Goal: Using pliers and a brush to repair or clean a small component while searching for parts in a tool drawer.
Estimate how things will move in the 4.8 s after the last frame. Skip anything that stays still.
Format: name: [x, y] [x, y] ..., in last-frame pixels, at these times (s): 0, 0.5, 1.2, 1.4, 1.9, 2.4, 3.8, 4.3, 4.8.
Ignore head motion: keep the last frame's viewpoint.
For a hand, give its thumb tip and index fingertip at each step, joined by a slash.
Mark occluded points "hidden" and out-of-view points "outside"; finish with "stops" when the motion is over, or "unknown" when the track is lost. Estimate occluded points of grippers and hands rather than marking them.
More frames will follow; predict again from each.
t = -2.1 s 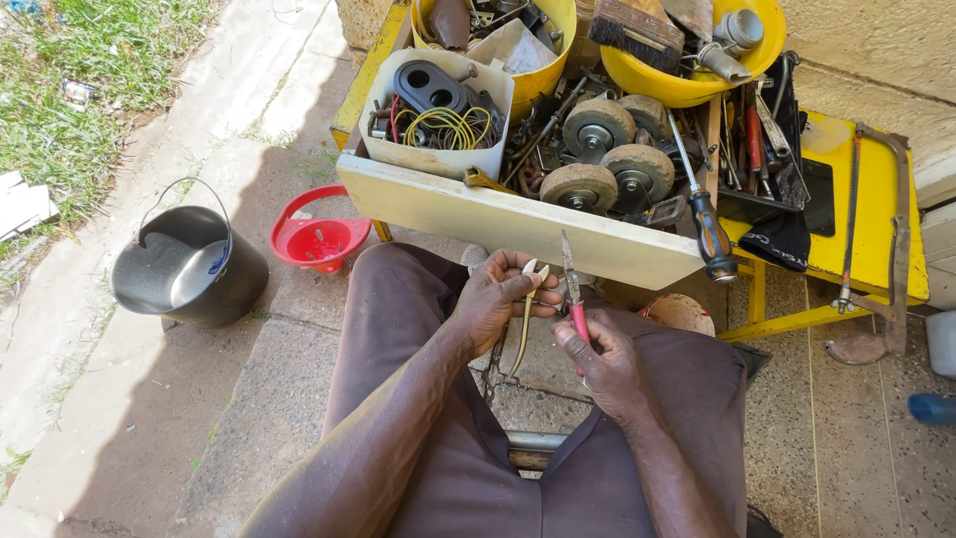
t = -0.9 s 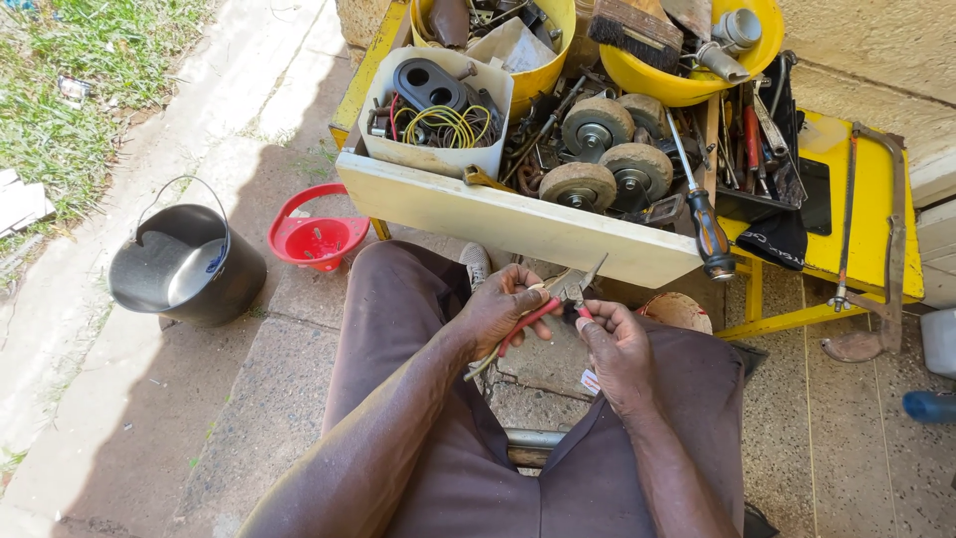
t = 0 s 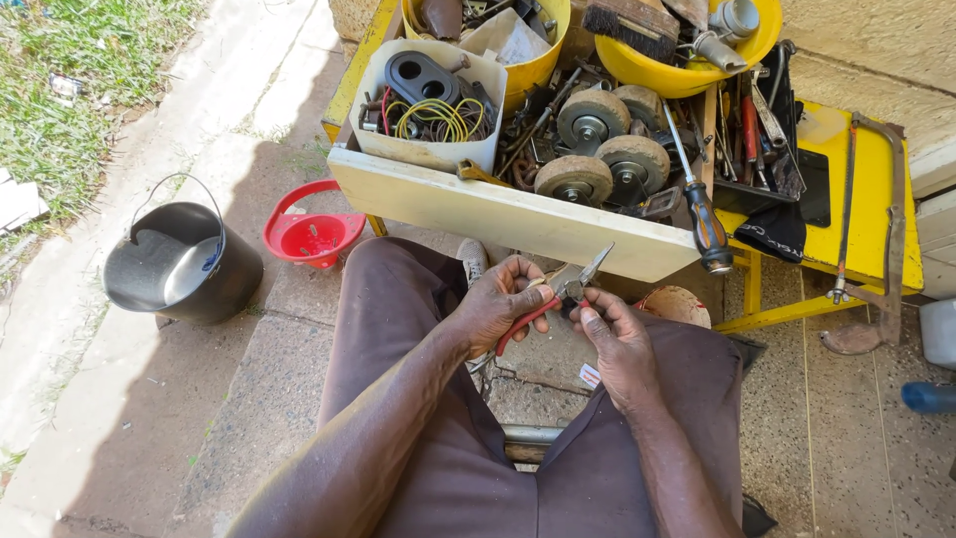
red-handled needle-nose pliers: [566, 294] [593, 319] [578, 308] [575, 306] [577, 310] [574, 296] [568, 303] [550, 293] [520, 284]
cream-handled side cutters: [509, 320] [514, 329] [507, 324] [508, 324] [510, 325] [512, 318] [520, 333] [528, 324] [537, 314]
left hand: [553, 290]/[542, 281] [567, 322]/[557, 306] [558, 298]/[556, 290] [558, 295]/[556, 293] [564, 306]/[563, 297] [567, 309]/[559, 292] [562, 299]/[561, 294] [577, 304]/[562, 283] [532, 278]/[548, 280]
right hand: [586, 309]/[585, 291] [604, 312]/[597, 309] [595, 308]/[572, 318] [589, 309]/[576, 320] [590, 309]/[578, 327] [575, 310]/[575, 293] [567, 328]/[564, 312] [538, 337]/[549, 333] [531, 345]/[513, 324]

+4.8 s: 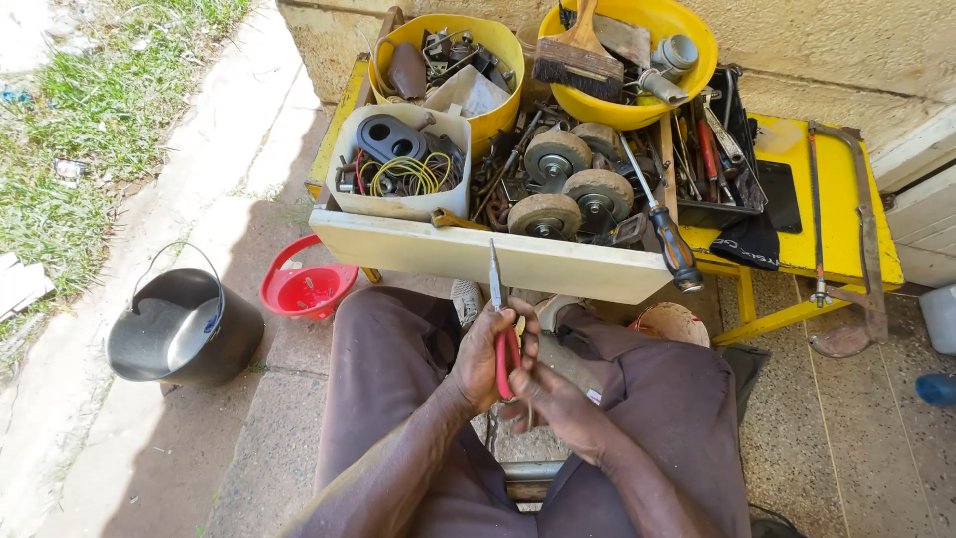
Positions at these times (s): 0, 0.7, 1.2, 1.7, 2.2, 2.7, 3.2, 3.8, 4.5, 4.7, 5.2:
cream-handled side cutters: [520, 347] [555, 327] [582, 324] [599, 318] [555, 335] [546, 342] [572, 328] [574, 327] [580, 331] [573, 326] [559, 330]
left hand: [511, 312]/[527, 313] [515, 308]/[519, 288] [529, 321]/[524, 300] [538, 329]/[531, 305] [528, 328]/[527, 294] [522, 324]/[521, 302] [516, 318]/[518, 328] [486, 309]/[550, 313] [505, 306]/[538, 303] [506, 309]/[538, 304] [528, 320]/[536, 311]
right hand: [516, 379]/[500, 358] [557, 344]/[545, 360] [573, 337]/[563, 335] [585, 329]/[579, 319] [548, 356]/[534, 347] [542, 361]/[531, 355] [565, 342]/[551, 339] [576, 338]/[553, 346] [586, 340]/[561, 330] [575, 343]/[560, 326] [555, 348]/[560, 330]

